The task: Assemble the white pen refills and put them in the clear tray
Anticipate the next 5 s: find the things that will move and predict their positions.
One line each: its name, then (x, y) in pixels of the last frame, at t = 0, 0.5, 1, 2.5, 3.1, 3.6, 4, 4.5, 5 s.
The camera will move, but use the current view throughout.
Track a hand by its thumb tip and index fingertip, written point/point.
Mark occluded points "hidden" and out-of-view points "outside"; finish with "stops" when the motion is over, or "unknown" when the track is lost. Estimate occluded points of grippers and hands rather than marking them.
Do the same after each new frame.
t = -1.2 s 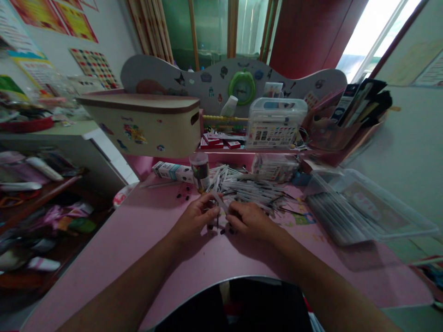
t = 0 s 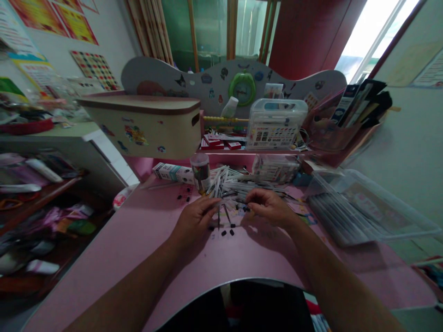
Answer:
white pen: (213, 202) (216, 207) (228, 213) stops
left hand: (218, 208)/(226, 204) (213, 212)/(222, 207) (220, 220)/(228, 214) (224, 215)/(232, 215) (223, 216)/(231, 212) stops
right hand: (249, 206)/(246, 205) (249, 210)/(243, 212) (240, 211)/(238, 205) (237, 209)/(233, 205) (236, 210)/(231, 208) (236, 211)/(237, 217) (238, 215)/(241, 223) (238, 215)/(240, 221) (237, 217)/(235, 217)

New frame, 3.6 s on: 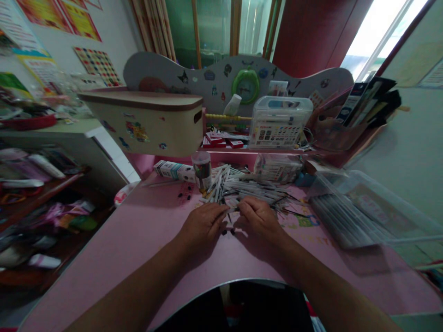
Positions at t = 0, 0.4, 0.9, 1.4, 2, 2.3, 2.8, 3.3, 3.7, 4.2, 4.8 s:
white pen: (230, 210) (230, 210) (231, 211) (230, 210) (231, 211) (231, 211) (215, 199) (211, 196) (210, 199) (212, 200) (201, 216)
left hand: (224, 217)/(233, 212) (222, 217)/(231, 211) (222, 217)/(231, 211) (223, 218)/(232, 211) (223, 217)/(232, 212) (223, 219)/(232, 212) (216, 204)/(221, 203) (213, 195)/(215, 194) (217, 197)/(216, 197) (214, 196)/(217, 197) (210, 194)/(209, 195)
right hand: (237, 211)/(238, 216) (239, 214)/(242, 223) (239, 215)/(241, 221) (238, 217)/(236, 216) (239, 214)/(240, 219) (238, 214)/(240, 223) (263, 187)/(261, 191) (240, 207)/(237, 205) (236, 203)/(236, 205) (238, 201)/(237, 203) (237, 208)/(234, 209)

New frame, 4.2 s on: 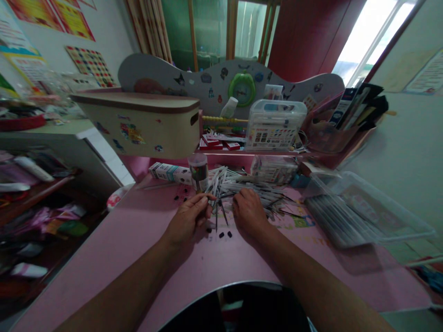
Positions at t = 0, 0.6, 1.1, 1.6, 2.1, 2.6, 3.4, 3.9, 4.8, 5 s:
white pen: (208, 202) (198, 219) (201, 220) (209, 204) (213, 205) (212, 205) (214, 206) (263, 178) hidden hidden
left hand: (211, 198)/(214, 199) (207, 197)/(205, 197) (202, 194)/(203, 196) (192, 188)/(196, 194) (202, 193)/(201, 196) (213, 199)/(208, 201) (218, 203)/(212, 205) (221, 210)/(218, 200) (220, 210)/(217, 200) (217, 207)/(214, 198)
right hand: (235, 202)/(234, 205) (233, 210)/(231, 211) (231, 211)/(233, 208) (226, 218)/(225, 210) (227, 219)/(228, 217) (230, 219)/(230, 223) (227, 220)/(228, 222) (273, 194)/(272, 200) (336, 217)/(346, 223) (343, 206)/(354, 214)

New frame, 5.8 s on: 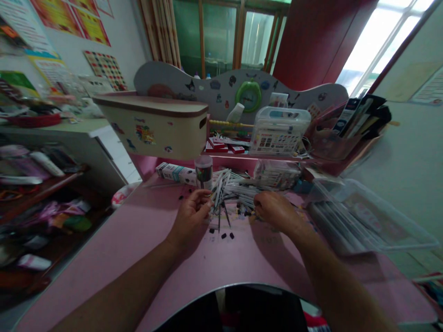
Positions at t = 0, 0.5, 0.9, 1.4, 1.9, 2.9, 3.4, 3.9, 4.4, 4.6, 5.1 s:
white pen: hidden (248, 206) (218, 206) (202, 198) (206, 199) (213, 205) (204, 197) (205, 199) (206, 201) (207, 202) (211, 202)
thin dark pen refill: (227, 216) (227, 216) (227, 214) (226, 213) (247, 197) (231, 209) hidden hidden hidden hidden hidden
small black pen cap: (232, 235) (232, 235) (232, 235) (232, 235) (232, 235) (232, 235) (232, 235) (235, 222) (239, 209) (240, 206) (237, 205)
left hand: (216, 202)/(212, 194) (220, 207)/(216, 198) (223, 207)/(222, 207) (200, 191)/(202, 197) (209, 199)/(209, 197) (212, 205)/(213, 202) (199, 195)/(202, 193) (206, 200)/(208, 196) (209, 202)/(210, 198) stops
right hand: (261, 206)/(258, 210) (258, 208)/(258, 210) (228, 217)/(220, 215) (227, 218)/(225, 215) (239, 203)/(239, 202) (238, 206)/(225, 199) (235, 225)/(234, 227) (238, 232)/(233, 237) (238, 208)/(238, 205) (239, 204)/(241, 204) (237, 207)/(238, 204)

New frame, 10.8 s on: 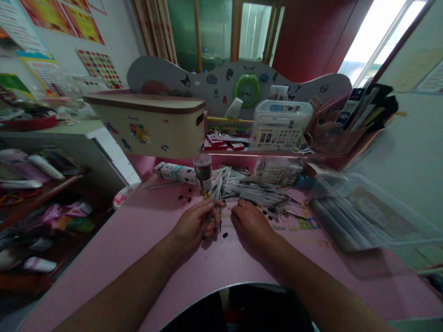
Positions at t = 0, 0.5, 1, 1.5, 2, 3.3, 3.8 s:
white pen: (213, 208) (223, 217) (229, 219) (230, 214) (230, 212) hidden hidden
left hand: (215, 204)/(222, 205) (227, 219)/(233, 216) (232, 221)/(237, 223) (230, 219)/(241, 218) (232, 218)/(240, 218) (213, 204)/(216, 196) (214, 205)/(217, 197)
right hand: (234, 214)/(233, 221) (244, 196)/(244, 193) (238, 206)/(240, 206) (236, 208)/(234, 212) (234, 207)/(234, 210) unknown

